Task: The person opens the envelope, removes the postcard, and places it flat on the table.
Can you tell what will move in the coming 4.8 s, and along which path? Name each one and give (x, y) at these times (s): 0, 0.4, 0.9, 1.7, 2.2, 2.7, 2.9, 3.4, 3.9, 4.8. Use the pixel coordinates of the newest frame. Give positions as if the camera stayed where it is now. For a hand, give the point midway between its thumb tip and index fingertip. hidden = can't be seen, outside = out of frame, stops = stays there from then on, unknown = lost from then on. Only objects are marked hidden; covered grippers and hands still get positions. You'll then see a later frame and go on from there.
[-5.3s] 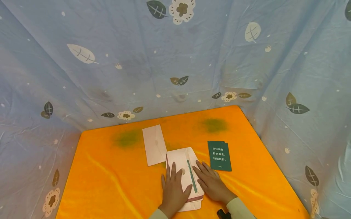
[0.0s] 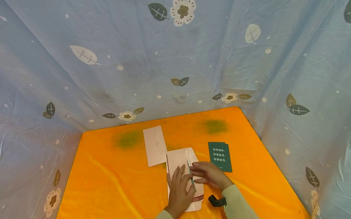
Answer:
green postcard with white text: (191, 173) (191, 173) (191, 174) (191, 174) (192, 175) (193, 173) (193, 173) (194, 171) (195, 169) (199, 166)
right hand: (195, 166) (192, 166) (190, 168) (190, 169) (192, 169) (196, 167) (197, 167) (200, 165) (202, 162) (210, 159)

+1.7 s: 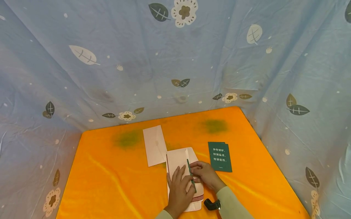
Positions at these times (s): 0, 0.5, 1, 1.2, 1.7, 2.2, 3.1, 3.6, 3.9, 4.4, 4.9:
green postcard with white text: (191, 175) (192, 175) (193, 174) (194, 173) (194, 171) (195, 169) (199, 166) (202, 164) (204, 163) (207, 162) (211, 160)
right hand: (191, 169) (192, 169) (196, 167) (197, 167) (200, 165) (203, 163) (210, 159) (212, 158) (215, 158) (219, 156) (223, 155)

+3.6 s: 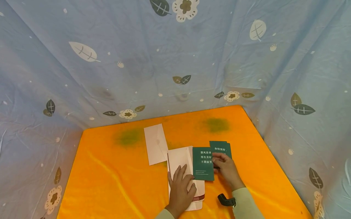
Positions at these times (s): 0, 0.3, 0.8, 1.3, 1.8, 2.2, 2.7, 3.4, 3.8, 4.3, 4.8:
green postcard with white text: (203, 164) (206, 162) (209, 161) (213, 160) (216, 160) (218, 159) stops
right hand: (214, 158) (217, 157) (220, 155) (224, 154) (228, 154) (230, 154) (232, 154) (234, 155) (234, 156) (231, 157) (221, 158)

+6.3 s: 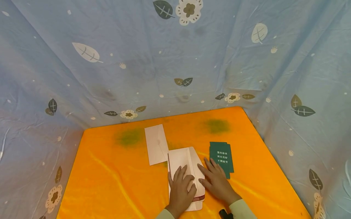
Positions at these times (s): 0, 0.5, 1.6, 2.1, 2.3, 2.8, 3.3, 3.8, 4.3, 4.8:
left hand: (195, 183) (195, 184) (194, 183) (186, 174) (183, 169) (165, 159) (146, 156) (126, 151) (126, 150) (130, 149)

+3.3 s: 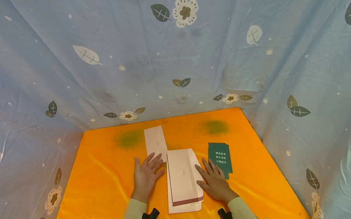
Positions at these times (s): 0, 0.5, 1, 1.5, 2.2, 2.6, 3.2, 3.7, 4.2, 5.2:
pale pink envelope: (156, 145) (156, 145) (156, 145) (156, 146) (158, 145) (159, 144) (159, 144) (159, 144) (158, 144) (148, 143)
left hand: (145, 156) (125, 152) (125, 151) (129, 149) (132, 148) (137, 146) (146, 143) (151, 147) (151, 148) (141, 148)

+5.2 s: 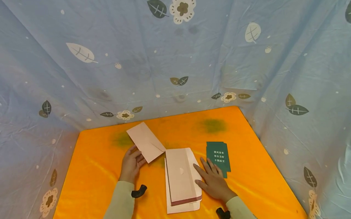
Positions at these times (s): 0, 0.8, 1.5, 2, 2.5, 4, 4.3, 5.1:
pale pink envelope: (146, 142) (145, 141) (161, 152) (175, 162) (181, 170) stops
left hand: (138, 148) (137, 148) (153, 157) (165, 166) (171, 173) (175, 172) (180, 179) (180, 182)

